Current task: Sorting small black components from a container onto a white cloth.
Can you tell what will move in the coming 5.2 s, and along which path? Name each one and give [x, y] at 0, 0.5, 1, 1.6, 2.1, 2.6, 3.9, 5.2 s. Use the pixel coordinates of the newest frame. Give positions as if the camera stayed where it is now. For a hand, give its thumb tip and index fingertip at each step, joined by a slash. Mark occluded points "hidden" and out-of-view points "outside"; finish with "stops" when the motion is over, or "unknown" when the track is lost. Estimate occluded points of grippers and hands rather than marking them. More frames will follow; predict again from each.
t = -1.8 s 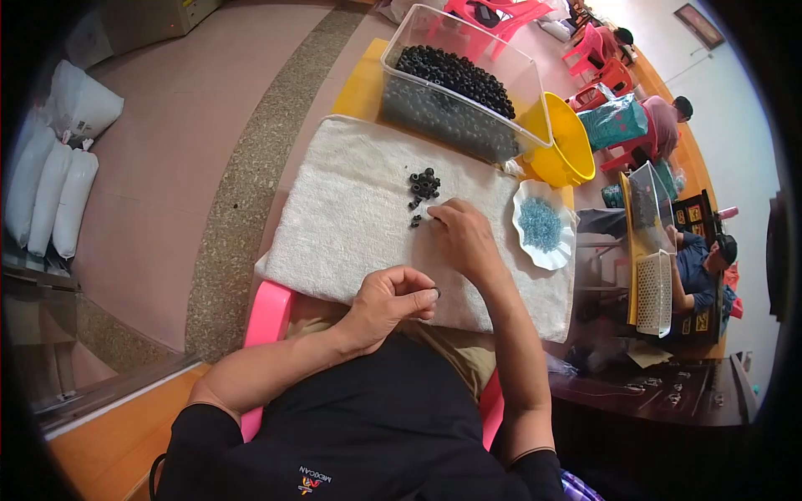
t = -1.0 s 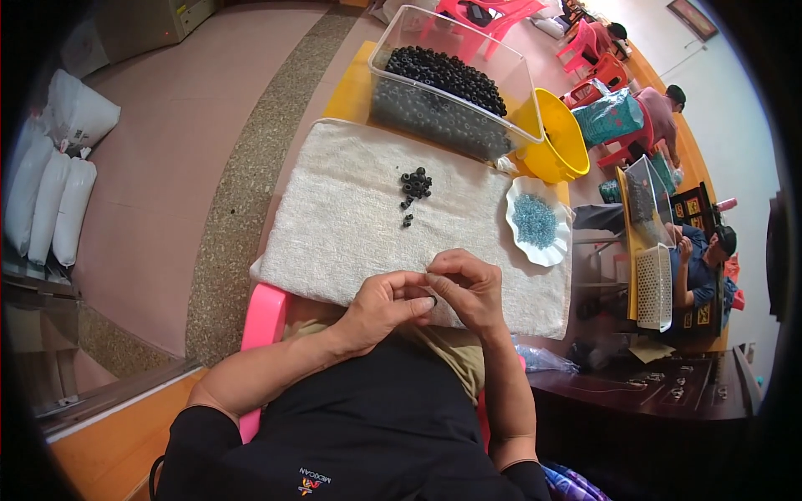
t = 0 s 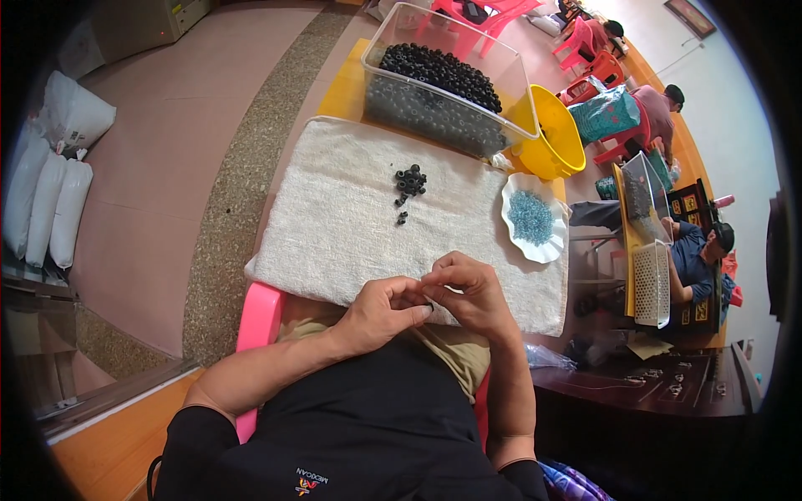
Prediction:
black round socket piece: [430, 307] [429, 302] [431, 309] [429, 311] [434, 300] [433, 304] [425, 288] [426, 289]
left hand: [426, 311]/[433, 295] [426, 306]/[431, 287] [426, 310]/[435, 295] [427, 312]/[433, 298] [426, 304]/[429, 294] [426, 307]/[428, 300] [418, 289]/[419, 285] [420, 294]/[418, 288]
right hand: [430, 290]/[428, 280] [431, 289]/[426, 279] [436, 297]/[430, 290] [436, 300]/[433, 294] [446, 306]/[445, 300] [440, 308]/[439, 299] [428, 301]/[432, 280] [421, 298]/[435, 280]

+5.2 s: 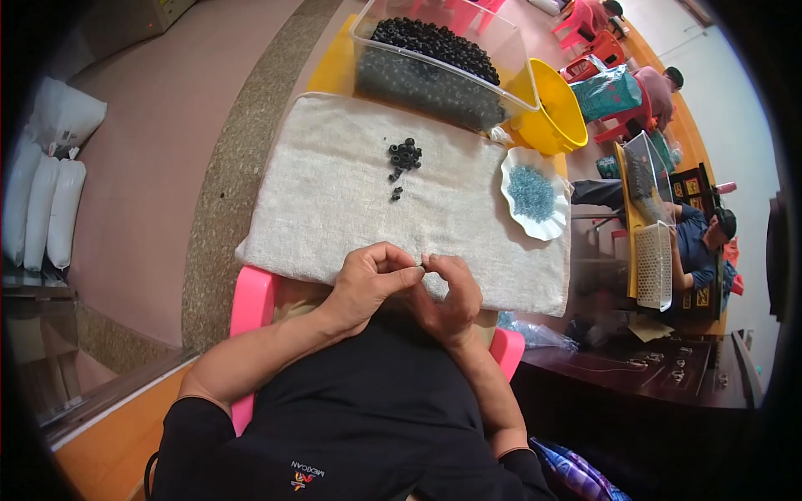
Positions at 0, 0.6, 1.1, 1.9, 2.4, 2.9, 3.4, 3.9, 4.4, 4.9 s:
black round socket piece: [422, 268] [422, 273] [585, 120] hidden hidden hidden hidden hidden hidden hidden
black round socket piece: hidden hidden hidden hidden [421, 154] [421, 155] [435, 181] [410, 246] [410, 260] [411, 264]
left hand: [417, 273]/[415, 267] [415, 275]/[413, 271] [416, 274]/[416, 269] [417, 274]/[418, 269] [419, 276]/[421, 271] [419, 275]/[420, 271] [413, 267]/[415, 262] [401, 249]/[407, 246] [402, 254]/[401, 248] [403, 258]/[404, 256]
right hand: [418, 277]/[432, 258] [424, 278]/[432, 258] [578, 128]/[583, 118] [417, 174]/[421, 162] [431, 148]/[414, 136] [428, 165]/[419, 150] [438, 190]/[437, 177] [411, 257]/[412, 244] [405, 270]/[409, 246] [422, 273]/[427, 260]

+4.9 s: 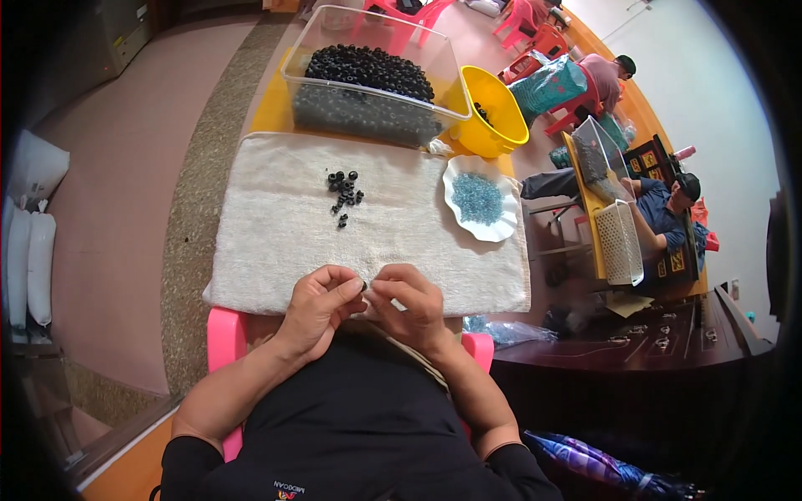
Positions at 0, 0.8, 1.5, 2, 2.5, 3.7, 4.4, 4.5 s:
black round socket piece: [363, 286] [371, 293] [369, 291] [371, 293] [371, 294] [379, 296] stops
left hand: [355, 281]/[356, 279] [364, 291]/[362, 286] [364, 288]/[360, 283] [364, 289]/[361, 285] [365, 289]/[363, 285] [369, 294]/[372, 287] stops
right hand: [376, 292]/[378, 280] [475, 243]/[489, 222] [475, 242]/[485, 221] [475, 243]/[484, 223] [474, 244]/[479, 231] [387, 297]/[383, 291] [383, 301]/[381, 293] [382, 303]/[380, 294]

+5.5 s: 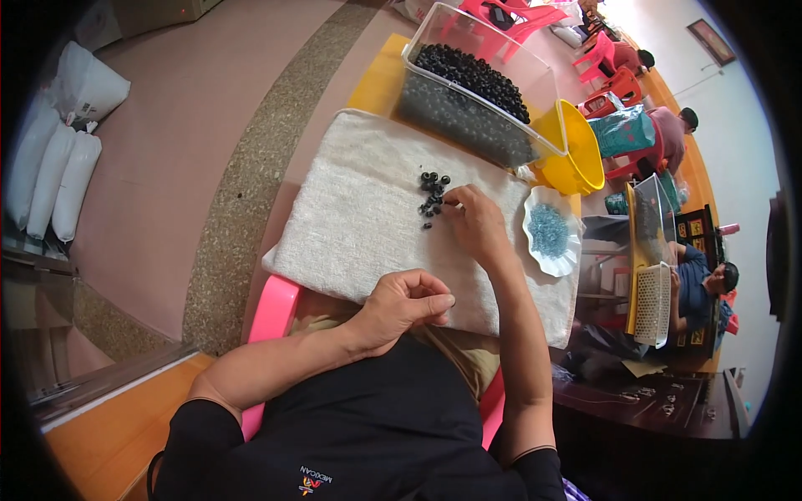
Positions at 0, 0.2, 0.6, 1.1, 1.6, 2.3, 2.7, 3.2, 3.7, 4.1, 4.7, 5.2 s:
small black insert: [442, 202] [449, 203] [462, 208] [451, 263] [447, 268] [451, 274] [449, 279] [454, 296] [449, 294] hidden hidden hidden
left hand: [446, 301]/[446, 296] [446, 302]/[446, 298] [445, 300]/[445, 294] [443, 294]/[448, 272] [445, 297]/[452, 278] [442, 292]/[449, 280] [442, 296]/[448, 282] [444, 297]/[444, 292] [441, 295]/[440, 292] [437, 291]/[435, 287] stops
right hand: [451, 208]/[450, 200] [456, 210]/[454, 202] [466, 213]/[463, 206] [457, 268]/[457, 261] [451, 274]/[452, 265] [454, 284]/[457, 277] [454, 288]/[456, 279] [458, 305]/[459, 292] [451, 303]/[450, 293] [438, 305]/[451, 284] [435, 298]/[449, 282] [438, 297]/[468, 270]

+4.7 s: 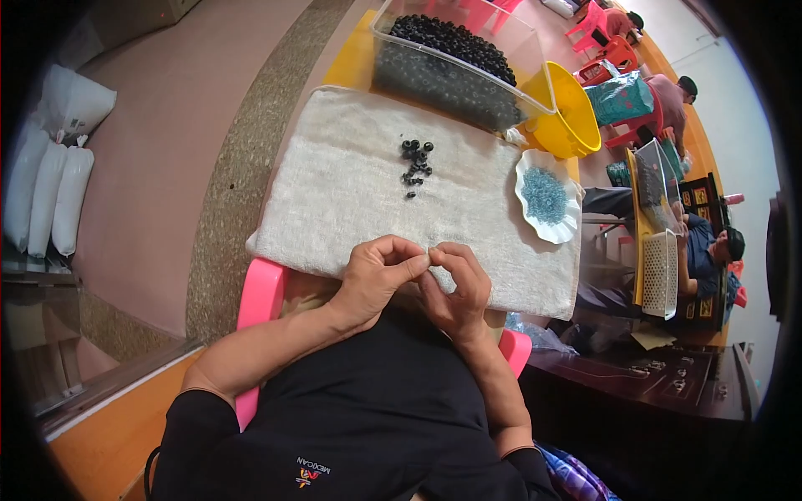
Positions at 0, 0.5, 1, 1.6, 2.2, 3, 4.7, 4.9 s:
black round socket piece: hidden hidden hidden hidden [425, 144] [427, 145] [429, 259] [430, 261]
right hand: [423, 270]/[435, 252] [426, 269]/[454, 237] [427, 270]/[442, 244] [509, 219]/[517, 209] [555, 136]/[558, 127] [435, 156]/[430, 142] [532, 237]/[544, 222] [531, 235]/[543, 220]

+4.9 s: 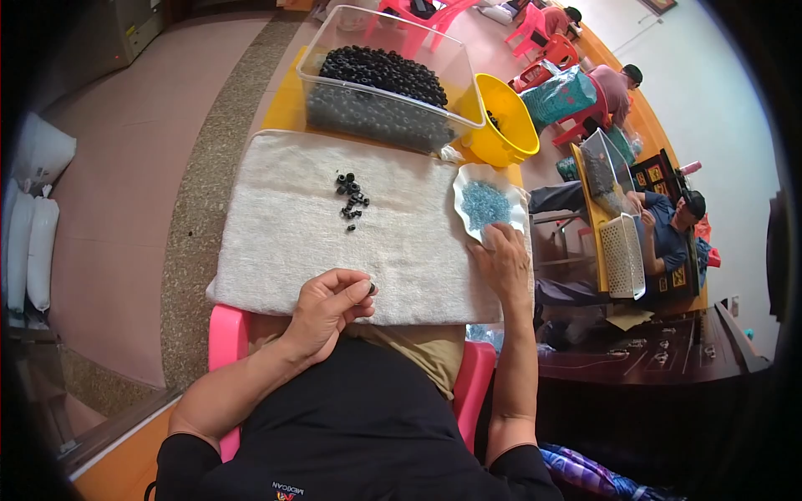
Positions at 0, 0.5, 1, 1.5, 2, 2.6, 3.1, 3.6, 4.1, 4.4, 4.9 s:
black round socket piece: [372, 289] [373, 290] [374, 290] [375, 291] [374, 291] [379, 293] [381, 297] [384, 307] [370, 292] stops
translucent blue bead: hidden hidden hidden hidden [495, 233] [403, 283] [385, 293] hidden hidden hidden hidden
left hand: [363, 284]/[367, 281] [363, 285]/[367, 282] [364, 287]/[367, 283] [364, 287]/[367, 284] [365, 288]/[367, 284] [371, 291]/[378, 285] [375, 296]/[379, 290] [382, 303]/[382, 299] [367, 289]/[370, 284] stops
right hand: [479, 247]/[488, 231] [478, 247]/[486, 234] [481, 248]/[485, 239] [487, 253]/[487, 242] [501, 239]/[501, 232] [414, 283]/[412, 277] [390, 298]/[389, 297] [393, 308]/[392, 302] [377, 305]/[378, 283] [381, 248]/[380, 232] [368, 220]/[369, 214]

